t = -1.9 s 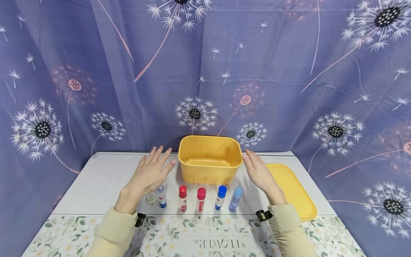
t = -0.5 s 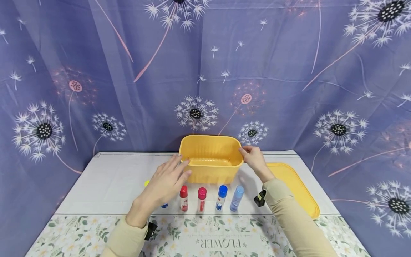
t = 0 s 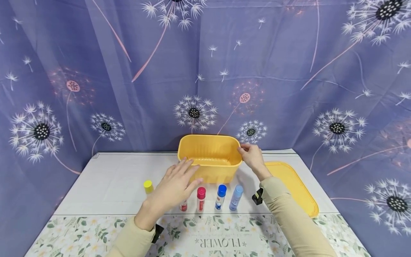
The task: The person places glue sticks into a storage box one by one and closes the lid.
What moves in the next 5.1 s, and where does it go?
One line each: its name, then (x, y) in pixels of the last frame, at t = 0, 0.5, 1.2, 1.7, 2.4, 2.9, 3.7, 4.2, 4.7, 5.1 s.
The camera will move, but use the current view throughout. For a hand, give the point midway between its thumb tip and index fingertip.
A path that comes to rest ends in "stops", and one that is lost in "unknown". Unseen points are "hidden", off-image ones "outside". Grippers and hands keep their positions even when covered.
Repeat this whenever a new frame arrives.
light blue glue stick: (236, 198) (236, 198) (236, 198) (236, 198) (236, 198) (236, 198) (235, 198) (236, 198) (237, 191) (234, 178)
left hand: (203, 173) (217, 182) (228, 186) (236, 187) (243, 190) (243, 194) (242, 194) (243, 194) (244, 188) (240, 174)

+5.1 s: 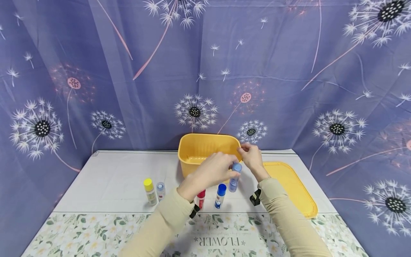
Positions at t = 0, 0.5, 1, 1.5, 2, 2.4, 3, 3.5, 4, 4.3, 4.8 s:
light blue glue stick: (234, 177) (223, 157) (219, 150) (212, 145) (203, 146) (199, 149) (201, 151) (204, 152) stops
left hand: (241, 173) (228, 152) (222, 141) (216, 138) (207, 139) (204, 144) (204, 147) (208, 149) stops

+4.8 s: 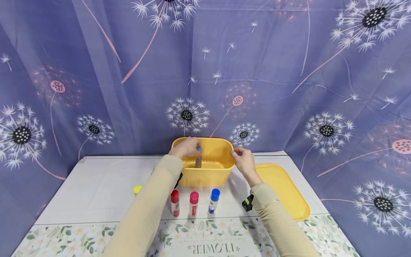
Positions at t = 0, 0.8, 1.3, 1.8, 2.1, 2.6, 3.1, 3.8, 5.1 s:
yellow-capped glue stick: (137, 191) (137, 191) (137, 191) (137, 191) (137, 191) (137, 191) (138, 200) (138, 200) (159, 169)
left hand: (203, 154) (205, 146) (197, 145) (178, 157) (162, 167) (145, 181) (143, 190) (144, 192) (162, 159)

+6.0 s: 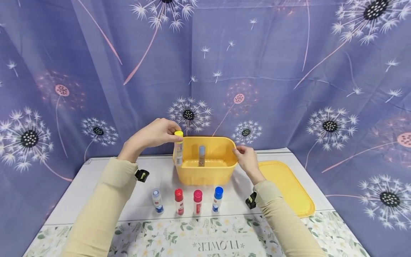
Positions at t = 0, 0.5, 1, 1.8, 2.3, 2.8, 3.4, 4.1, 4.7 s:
yellow-capped glue stick: (179, 148) (188, 146) (188, 149) (192, 153) (192, 155) stops
left hand: (184, 138) (193, 137) (193, 143) (196, 146) (195, 149) (197, 150) (198, 150) (201, 151) (192, 143)

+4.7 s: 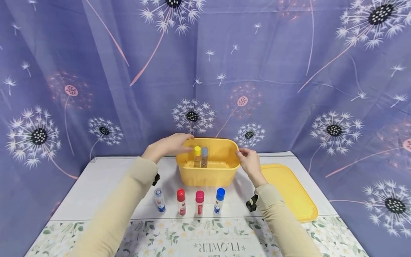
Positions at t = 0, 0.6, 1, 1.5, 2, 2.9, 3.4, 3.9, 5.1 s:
clear-capped glue stick with blue base: (160, 200) (160, 200) (160, 200) (160, 200) (160, 201) (159, 200) (159, 200) (160, 190) (184, 147)
left hand: (196, 144) (174, 156) (164, 170) (161, 186) (162, 195) (162, 195) (162, 195) (163, 185) (187, 140)

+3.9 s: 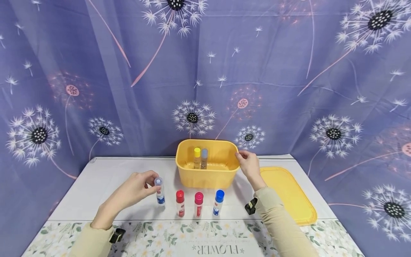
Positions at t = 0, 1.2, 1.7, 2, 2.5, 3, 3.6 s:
clear-capped glue stick with blue base: (160, 191) (184, 148) (187, 148) (186, 151) (187, 154) (188, 155) (189, 158)
left hand: (162, 186) (188, 141) (190, 142) (190, 145) (191, 148) (191, 150) (192, 153)

